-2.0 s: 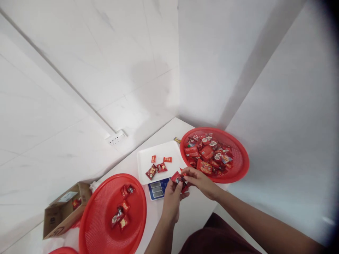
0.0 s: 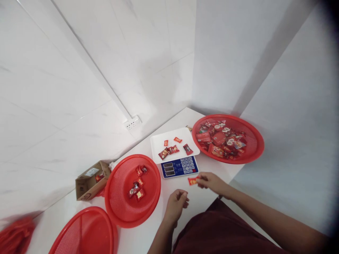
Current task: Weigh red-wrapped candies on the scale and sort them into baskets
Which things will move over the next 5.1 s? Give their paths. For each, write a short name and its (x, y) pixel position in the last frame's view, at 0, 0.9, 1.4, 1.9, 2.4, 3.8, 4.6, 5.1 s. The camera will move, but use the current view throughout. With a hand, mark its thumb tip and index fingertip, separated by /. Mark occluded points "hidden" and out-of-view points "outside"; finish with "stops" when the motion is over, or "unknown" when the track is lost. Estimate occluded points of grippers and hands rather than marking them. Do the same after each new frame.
red plastic basket: (133, 190) (133, 190) (133, 190) (133, 190) (133, 190) (148, 207) (156, 229) outside
dark red candy packet: (188, 149) (188, 149) (188, 149) (188, 149) (181, 149) (180, 152) stops
left hand: (187, 192)/(188, 195) (168, 154)/(169, 147) (176, 145)/(171, 141) (189, 143)/(181, 136) (183, 149)/(181, 143) (118, 206)/(115, 209) (119, 221)/(116, 222) (127, 227)/(125, 229)
right hand: (196, 180)/(198, 183) (219, 156)/(216, 154) (219, 156)/(215, 155) (219, 156)/(216, 155) (219, 156)/(216, 157) (218, 157)/(218, 159) stops

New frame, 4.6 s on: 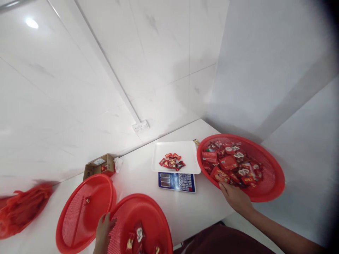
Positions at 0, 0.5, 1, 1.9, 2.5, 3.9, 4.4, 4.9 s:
red plastic basket: (139, 233) outside (82, 217) stops
red plastic basket: (86, 213) (86, 213) (101, 200) (119, 199) (118, 198) (124, 188) stops
small red and white candy: (87, 200) (87, 200) (87, 200) (87, 200) (87, 200) (165, 159) (168, 157) (148, 168)
left hand: (109, 213)/(107, 213) (114, 221)/(112, 222) (106, 224)/(106, 228) (85, 209)/(88, 206) (118, 199)/(124, 200) (164, 158)/(164, 159) (170, 159)/(169, 158) (151, 164)/(149, 166)

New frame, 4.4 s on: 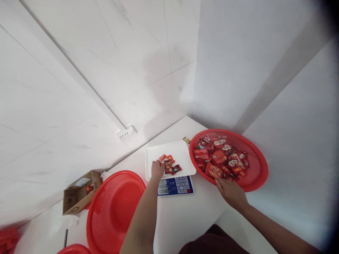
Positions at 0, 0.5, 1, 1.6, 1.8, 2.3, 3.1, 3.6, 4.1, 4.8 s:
dark red candy packet: (176, 169) (176, 169) (176, 169) (181, 166) (182, 166) (185, 185) (196, 195) (187, 186) (155, 196) (145, 204)
brown and gold candy packet: (158, 174) (158, 174) (158, 174) (167, 169) (167, 175) (173, 181) (183, 194) (178, 190) (152, 188) (113, 201)
small red and white candy: (161, 163) (142, 182) (138, 189) stops
left hand: (164, 165)/(162, 164) (145, 176)/(143, 178) (161, 169)/(160, 167) (173, 167)/(169, 164) (169, 168)/(170, 168) (172, 171)/(174, 171) (184, 178)/(182, 183) (175, 177)/(175, 176) (157, 186)/(151, 183) (170, 164)/(171, 156)
right hand: (217, 180)/(215, 181) (216, 179)/(214, 178) (182, 175)/(179, 169) (183, 167)/(181, 165) (184, 165)/(185, 165) (188, 179)/(188, 176) (186, 184)/(190, 186) (187, 173)/(183, 174) (188, 174)/(186, 175) (202, 177)/(199, 167)

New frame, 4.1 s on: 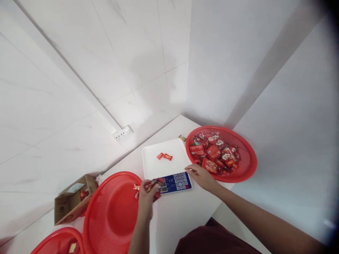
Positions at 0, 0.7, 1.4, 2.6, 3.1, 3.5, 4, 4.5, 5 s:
red plastic basket: (114, 214) (114, 214) (114, 214) (114, 214) (115, 211) (123, 203) (139, 185) stops
dark red candy packet: (157, 193) (146, 204) (136, 214) stops
brown and gold candy packet: (153, 186) (112, 202) stops
small orange-red candy: (160, 156) (161, 155) hidden (164, 190) (121, 190) stops
small orange-red candy: (168, 157) (169, 157) (185, 171) hidden (130, 191) stops
large red square packet: (213, 152) (213, 152) (213, 152) (213, 152) (213, 152) (213, 152) (213, 152) (217, 152) (172, 148)
left hand: (157, 184)/(151, 182) (168, 162)/(168, 153) (183, 174)/(185, 170) (161, 187)/(162, 188) (149, 209)/(141, 199) unknown
right hand: (187, 170)/(185, 170) (200, 172)/(196, 163) (183, 173)/(181, 165) (185, 188)/(182, 184) (204, 175)/(200, 164) (208, 176)/(204, 168) (213, 159)/(212, 154) (221, 155)/(219, 153) (203, 149)/(203, 142)

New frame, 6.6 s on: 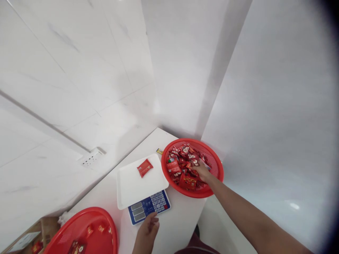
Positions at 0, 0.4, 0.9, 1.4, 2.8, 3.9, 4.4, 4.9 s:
maroon candy packet with white picture: hidden (196, 163) (188, 174) (191, 175) (187, 202) (183, 231) (174, 214) (153, 184)
red packet with white label: hidden hidden (173, 185) (183, 189) (180, 230) outside outside outside
small orange and gold candy: hidden hidden hidden hidden hidden hidden (155, 223) (138, 247)
red-orange wrapped candy: hidden hidden hidden hidden (197, 219) (201, 249) (187, 242) (166, 204)
left hand: (158, 222)/(156, 214) (169, 197)/(171, 193) (175, 181)/(175, 174) (182, 187)/(178, 177) (174, 213)/(175, 209) (173, 225)/(183, 230) (154, 221)/(157, 222) (135, 247)/(139, 245)

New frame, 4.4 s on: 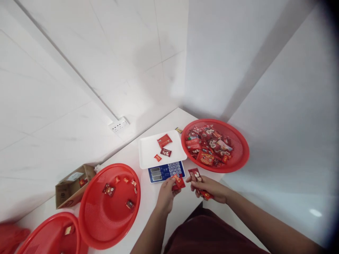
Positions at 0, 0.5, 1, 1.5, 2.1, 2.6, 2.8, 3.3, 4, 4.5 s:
maroon candy packet with white picture: (195, 174) (174, 152) stops
red packet with white label: (179, 183) (161, 199) (170, 209) (174, 210) (180, 192) (156, 154) stops
small orange and gold candy: (175, 179) (159, 192) (172, 197) (175, 198) (165, 188) (163, 195) (166, 197) (180, 200) (181, 208) (181, 207)
red-orange wrapped candy: (205, 195) (185, 169) (194, 218) (196, 218) (204, 202) (182, 168) (185, 186) (200, 215) (200, 219) (201, 221)
left hand: (175, 177)/(177, 179) (157, 192)/(160, 192) (170, 198)/(173, 198) (173, 201)/(176, 198) (160, 185)/(163, 184) (159, 191)/(161, 190) (163, 193)/(164, 194) (178, 200)/(182, 199) (178, 204)/(176, 203) (177, 200)/(176, 203)
right hand: (190, 181)/(188, 181) (173, 160)/(177, 161) (175, 206)/(179, 208) (178, 204)/(178, 203) (186, 190)/(189, 190) (172, 159)/(173, 158) (173, 176)/(174, 177) (181, 203)/(184, 205) (183, 209)/(185, 213) (183, 210)/(186, 214)

